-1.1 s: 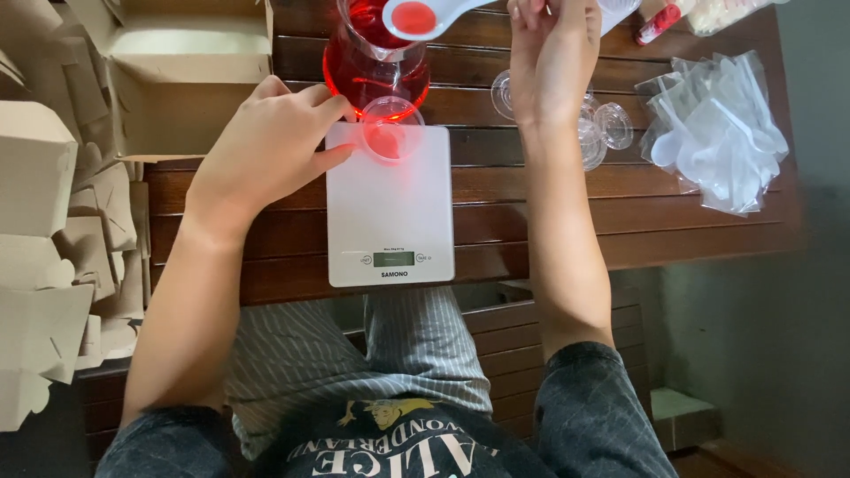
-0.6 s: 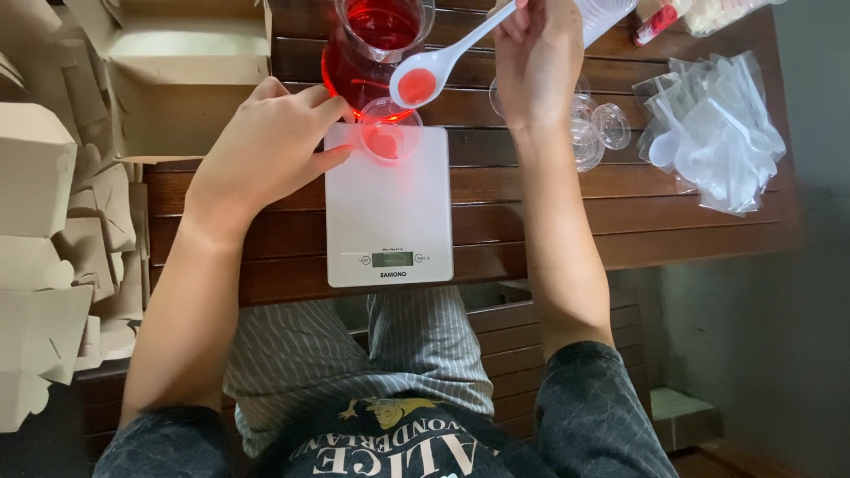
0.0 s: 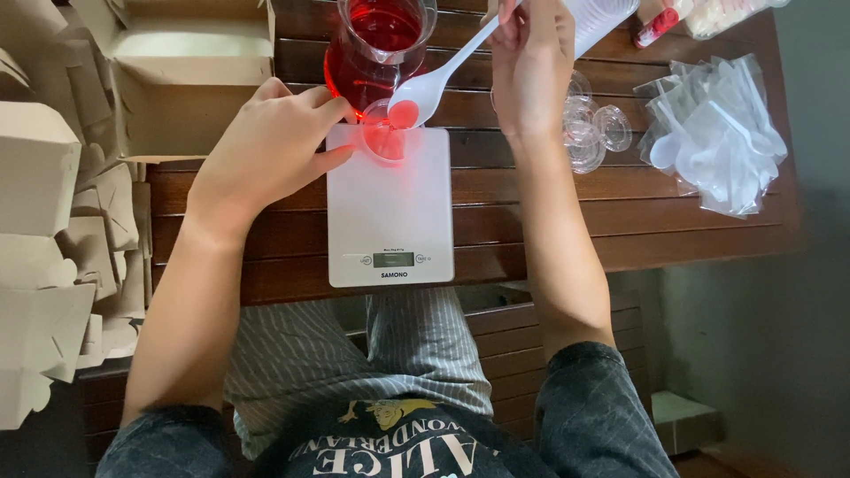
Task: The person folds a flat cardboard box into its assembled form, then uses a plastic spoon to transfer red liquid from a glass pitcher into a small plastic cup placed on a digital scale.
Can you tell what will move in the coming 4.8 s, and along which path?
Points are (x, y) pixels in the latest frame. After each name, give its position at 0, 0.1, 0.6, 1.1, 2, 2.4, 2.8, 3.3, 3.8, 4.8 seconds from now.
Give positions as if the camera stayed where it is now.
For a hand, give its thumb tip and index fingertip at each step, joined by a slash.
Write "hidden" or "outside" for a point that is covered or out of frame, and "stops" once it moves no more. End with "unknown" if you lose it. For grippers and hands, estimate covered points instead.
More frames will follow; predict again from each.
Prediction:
white plastic spoon: (437, 81) (437, 81) (441, 80) (453, 47) (413, 10) (399, 30) (390, 43) (415, 9) (441, 24) (438, 88)
right hand: outside/(512, 34) outside/(511, 36) outside/(509, 39) outside/(560, 29) outside/(479, 19) (449, 16)/(426, 33) (467, 4)/(435, 28) outside/(516, 15) outside/(539, 25) (516, 8)/(504, 42)

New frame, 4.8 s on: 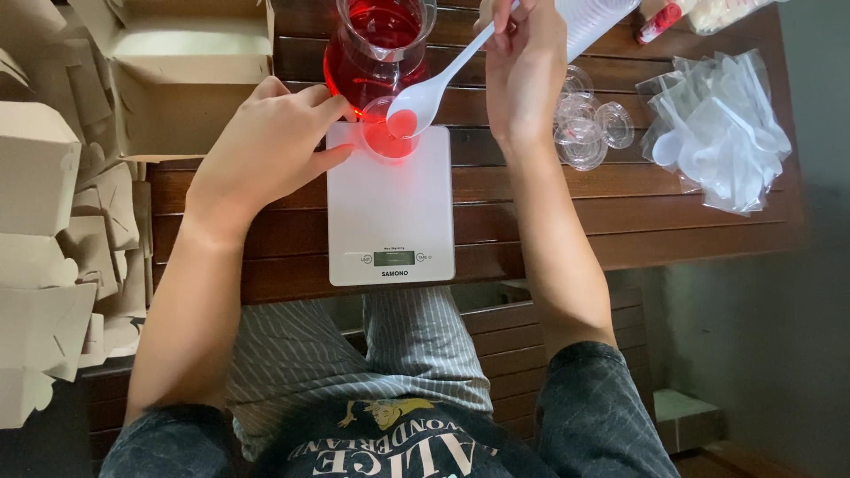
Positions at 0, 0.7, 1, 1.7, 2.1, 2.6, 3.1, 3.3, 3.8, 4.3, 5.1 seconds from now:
white plastic spoon: (437, 85) (438, 89) (447, 75) (405, 18) (395, 37) (403, 20) (426, 16) (433, 36) (435, 72) (435, 82) outside
right hand: (516, 3)/(504, 38) (520, 3)/(505, 46) outside/(531, 34) (498, 1)/(461, 17) (453, 10)/(428, 33) outside/(495, 17) outside/(526, 25) outside/(530, 26) (521, 3)/(515, 29) outside/(505, 40) outside/(569, 21)

